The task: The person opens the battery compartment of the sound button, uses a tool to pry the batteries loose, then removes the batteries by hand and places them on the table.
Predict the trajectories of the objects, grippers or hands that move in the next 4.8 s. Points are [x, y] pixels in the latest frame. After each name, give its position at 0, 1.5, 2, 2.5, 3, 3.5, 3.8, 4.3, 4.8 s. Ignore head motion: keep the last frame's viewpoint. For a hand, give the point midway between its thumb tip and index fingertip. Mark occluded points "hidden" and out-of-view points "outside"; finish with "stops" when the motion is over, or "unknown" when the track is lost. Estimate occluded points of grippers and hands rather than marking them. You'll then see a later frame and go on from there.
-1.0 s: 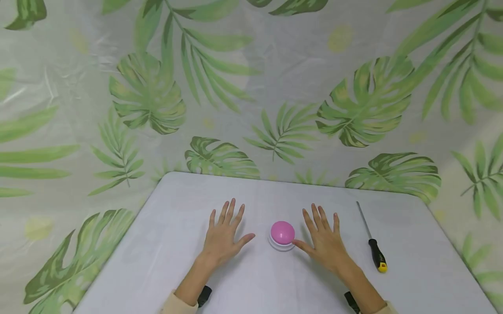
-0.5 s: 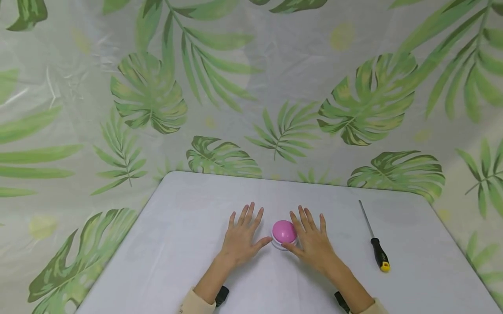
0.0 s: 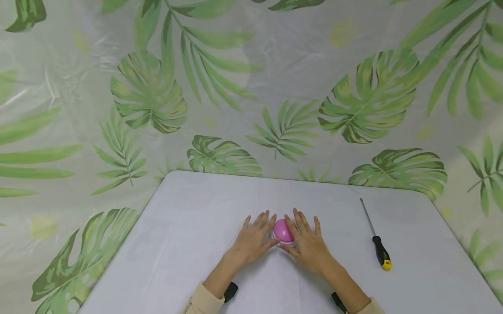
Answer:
pink and white sound button: [284, 232] [284, 234] [286, 237] [288, 242] [286, 234] [283, 236] [283, 237] [285, 238] [281, 240]
left hand: [280, 226] [283, 232] [285, 233] [289, 237] [285, 229] [281, 224] stops
right hand: [286, 229] [288, 231] [288, 231] [293, 233] [293, 227] [295, 227] [295, 226] [297, 224] [293, 234]

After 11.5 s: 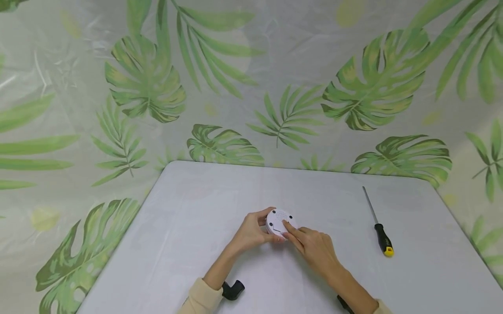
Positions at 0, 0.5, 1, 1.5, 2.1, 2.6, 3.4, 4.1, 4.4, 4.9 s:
white battery cover: [279, 228] [278, 228] [287, 229] [315, 206] [340, 189] [346, 184] [351, 187] stops
black and yellow screwdriver: [379, 227] [379, 227] [379, 227] [379, 227] [379, 227] [379, 227] [379, 227] [379, 227] [380, 227] [392, 202]
right hand: [286, 228] [286, 230] [290, 232] [319, 208] [344, 191] [353, 188] [360, 193] [381, 222] [385, 232] [396, 205]

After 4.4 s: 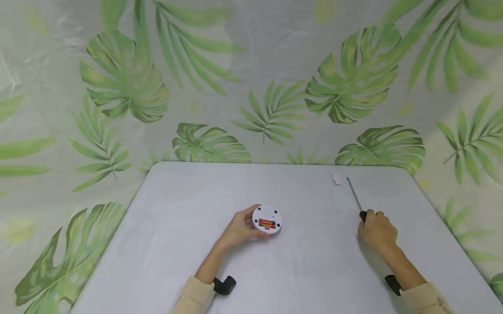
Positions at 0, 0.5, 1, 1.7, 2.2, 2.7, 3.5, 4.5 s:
black and yellow screwdriver: [363, 215] [373, 190] [329, 204] [316, 198] [310, 198] [310, 195] [318, 198] [330, 215]
right hand: [368, 219] [377, 193] [338, 203] [322, 197] [316, 197] [317, 193] [324, 196] [336, 212]

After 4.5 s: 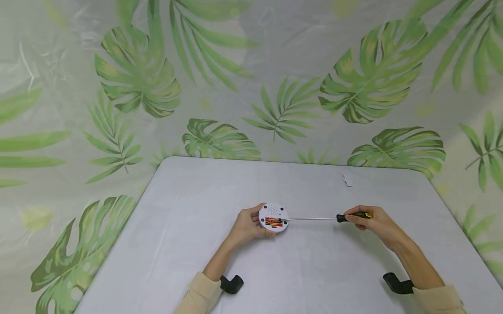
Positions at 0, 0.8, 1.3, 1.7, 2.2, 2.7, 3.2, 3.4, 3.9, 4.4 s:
black and yellow screwdriver: [341, 218] [339, 222] [340, 222] [343, 220] [343, 216] [338, 212] [328, 205] stops
right hand: [347, 215] [345, 220] [347, 220] [349, 218] [351, 213] [344, 209] [335, 202] stops

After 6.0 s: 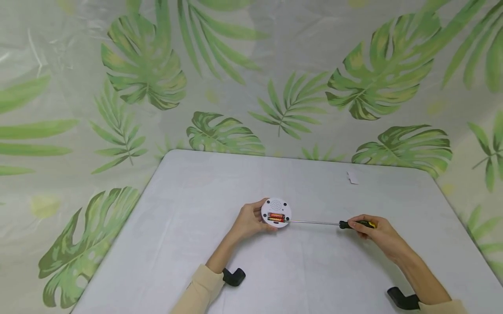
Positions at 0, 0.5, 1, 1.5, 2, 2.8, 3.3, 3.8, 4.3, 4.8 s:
black and yellow screwdriver: [343, 224] [343, 228] [330, 224] [342, 222] [356, 217] [401, 206] [387, 214] [384, 218] stops
orange and black battery: [277, 215] [276, 215] [264, 213] [286, 244] stops
orange and black battery: [276, 219] [276, 219] [278, 220] [286, 219] stops
right hand: [350, 223] [349, 226] [341, 223] [351, 220] [365, 216] [411, 209] [393, 220] [388, 222] [307, 210] [292, 220]

